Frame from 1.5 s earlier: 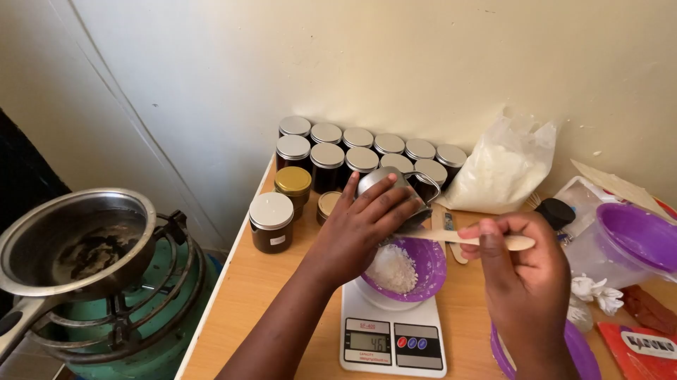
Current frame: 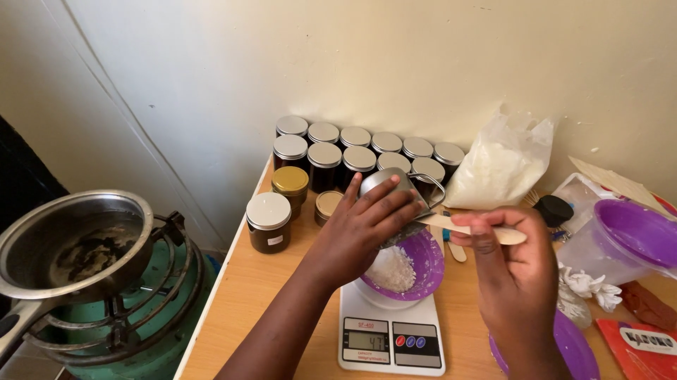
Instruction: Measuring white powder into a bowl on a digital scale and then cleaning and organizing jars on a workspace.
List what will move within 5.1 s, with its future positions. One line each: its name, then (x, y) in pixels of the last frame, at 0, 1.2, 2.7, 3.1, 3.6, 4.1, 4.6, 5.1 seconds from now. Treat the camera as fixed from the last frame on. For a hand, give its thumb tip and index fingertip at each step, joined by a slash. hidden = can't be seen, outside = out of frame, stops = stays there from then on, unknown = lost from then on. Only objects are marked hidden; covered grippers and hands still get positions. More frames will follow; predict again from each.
long flat wooden spatula: (465, 229) (462, 251) (447, 236) (452, 234) (456, 235) (467, 243) (469, 247) (469, 250)
left hand: (382, 222)/(419, 205) (378, 224)/(419, 203) (389, 241)/(412, 193) (388, 224)/(421, 206) (386, 222)/(422, 206) (378, 217)/(419, 202) stops
right hand: (481, 226)/(483, 226) (482, 237)/(483, 245) (457, 249)/(459, 231) (465, 232)/(458, 234) (466, 235)/(459, 237) (495, 233)/(487, 237) (497, 240)/(486, 245) (511, 230)/(489, 245)

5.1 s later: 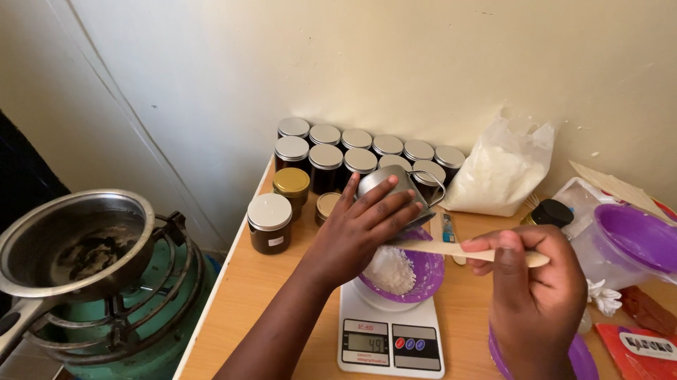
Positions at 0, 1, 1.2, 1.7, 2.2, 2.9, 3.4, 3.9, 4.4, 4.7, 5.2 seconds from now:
long flat wooden spatula: (468, 251) (465, 236) (461, 244) (443, 228) (466, 234) (477, 232) (473, 232) (470, 244) (477, 247) (467, 258) (454, 233)
left hand: (377, 222)/(419, 205) (379, 223)/(420, 206) (381, 223)/(418, 204) (392, 232)/(396, 182) (384, 225)/(419, 208) (381, 224)/(420, 208) (383, 225)/(422, 209) (381, 223)/(419, 208) (377, 218)/(415, 204) (380, 221)/(413, 203) (400, 235)/(398, 187)
right hand: (510, 232)/(488, 247) (490, 231)/(487, 233) (486, 235)/(481, 242) (443, 246)/(456, 231) (477, 234)/(487, 236) (498, 228)/(505, 227) (484, 224)/(495, 226) (492, 231)/(501, 231) (515, 227)/(517, 234) (499, 235)/(502, 241) (463, 242)/(466, 231)

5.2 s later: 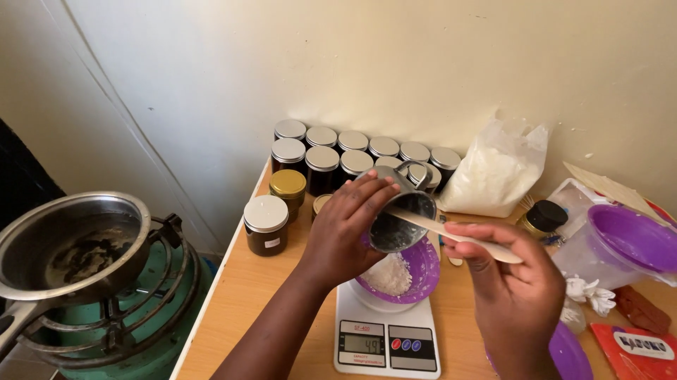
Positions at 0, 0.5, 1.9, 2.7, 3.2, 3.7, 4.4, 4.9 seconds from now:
small steel jug with handle: (397, 209) (405, 217) (401, 220) (404, 222) (401, 215) (403, 215) (398, 211) (396, 208)
long flat wooden spatula: (452, 233) (438, 249) (444, 242) (436, 253) (436, 247) (437, 246) (454, 250) (452, 265)
left hand: (398, 236)/(396, 189) (410, 253)/(394, 186) (401, 256)/(391, 182) (410, 258)/(398, 186) (406, 252)/(397, 187) (403, 254)/(403, 194) (403, 245)/(394, 186) (395, 241)/(394, 187)
right hand: (460, 243)/(464, 232) (454, 264)/(465, 244) (469, 263)/(478, 258) (461, 268)/(455, 262) (445, 265)/(451, 262) (457, 260)/(460, 248) (483, 281)/(497, 255) (482, 290)/(474, 267)

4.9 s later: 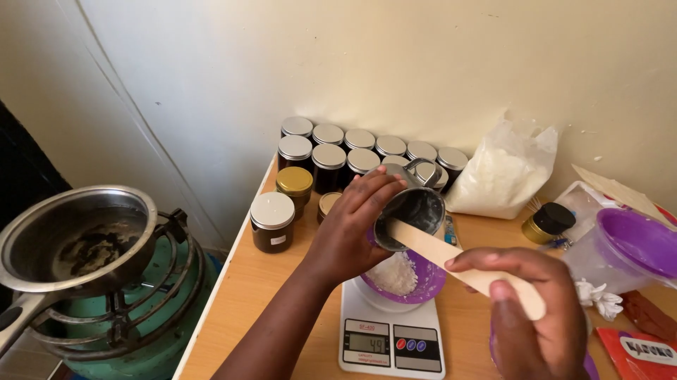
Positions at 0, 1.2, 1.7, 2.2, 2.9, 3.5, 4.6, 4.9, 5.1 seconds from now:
small steel jug with handle: (405, 208) (406, 208) (402, 203) (403, 199) (401, 198) (398, 197) (405, 205) (392, 198) (387, 192)
long flat wooden spatula: (463, 266) (458, 242) (459, 242) (476, 249) (475, 250) (491, 249) (469, 238) (474, 257) (468, 252)
left hand: (404, 240)/(403, 186) (386, 229)/(415, 202) (377, 220)/(414, 203) (386, 221)/(422, 211) (379, 222)/(423, 209) (380, 218)/(419, 205) (392, 224)/(423, 211) (392, 223)/(407, 195) (391, 225)/(381, 175)
right hand: (494, 293)/(486, 268) (465, 253)/(464, 246) (472, 249)/(471, 243) (507, 248)/(510, 252) (515, 241)/(513, 242) (541, 239)/(543, 240) (488, 243)/(486, 235) (499, 242)/(495, 238) (486, 245)/(484, 241)

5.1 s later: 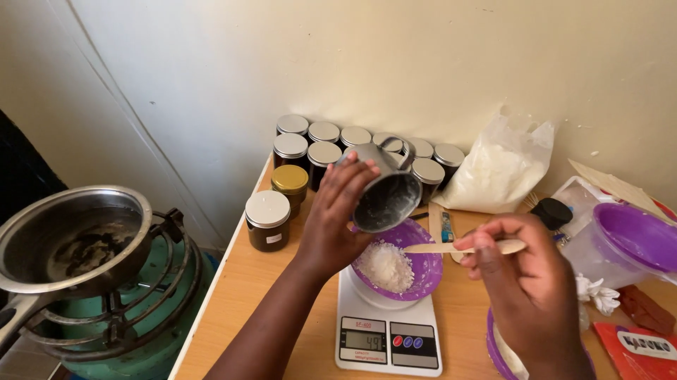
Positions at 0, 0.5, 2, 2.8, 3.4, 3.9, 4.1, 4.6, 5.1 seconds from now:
small steel jug with handle: (382, 189) (392, 195) (411, 217) (410, 214) (410, 212) (405, 203) (396, 196) (340, 165) (297, 251)
long flat wooden spatula: (463, 248) (475, 231) (442, 251) (457, 240) (463, 240) (471, 251) (471, 242) (472, 242) (584, 170)
left hand: (386, 222)/(375, 172) (388, 224)/(397, 186) (415, 251)/(405, 181) (396, 246)/(415, 196) (402, 245)/(415, 202) (386, 225)/(422, 214) (378, 219)/(420, 208) (364, 198)/(308, 139) (324, 277)/(275, 231)
right hand: (481, 241)/(479, 237) (512, 242)/(515, 239) (462, 268)/(463, 267) (465, 247)/(466, 241) (482, 239)/(475, 239) (501, 243)/(500, 251) (493, 244)/(496, 244) (500, 232)/(491, 231) (676, 192)/(645, 174)

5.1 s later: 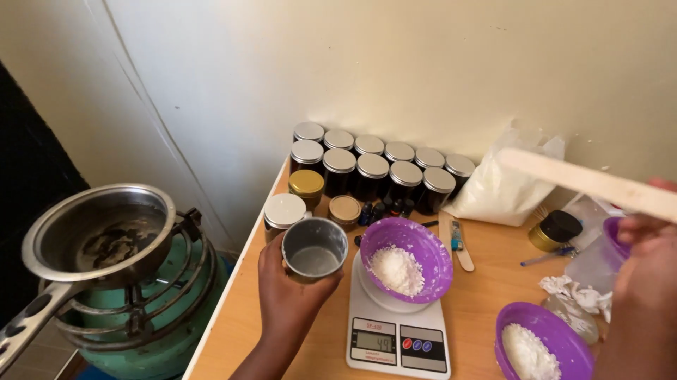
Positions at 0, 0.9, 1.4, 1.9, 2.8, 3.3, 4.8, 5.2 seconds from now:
long flat wooden spatula: (592, 183) (549, 144) (554, 138) (567, 141) (556, 151) (576, 147) (501, 223) (487, 224)
left hand: (339, 276)/(293, 231) (342, 272)/(304, 231) (341, 272)/(305, 232) (342, 271)/(304, 231) (341, 272)/(306, 230) (341, 270)/(308, 229) (343, 277)/(305, 233) (342, 271)/(303, 231)
right hand: outside/(652, 188) (585, 134)/(571, 131) (590, 129)/(577, 122) (613, 141)/(603, 129) (595, 151)/(589, 140) (633, 164)/(640, 152) (565, 225)/(557, 220) (553, 217)/(549, 213)

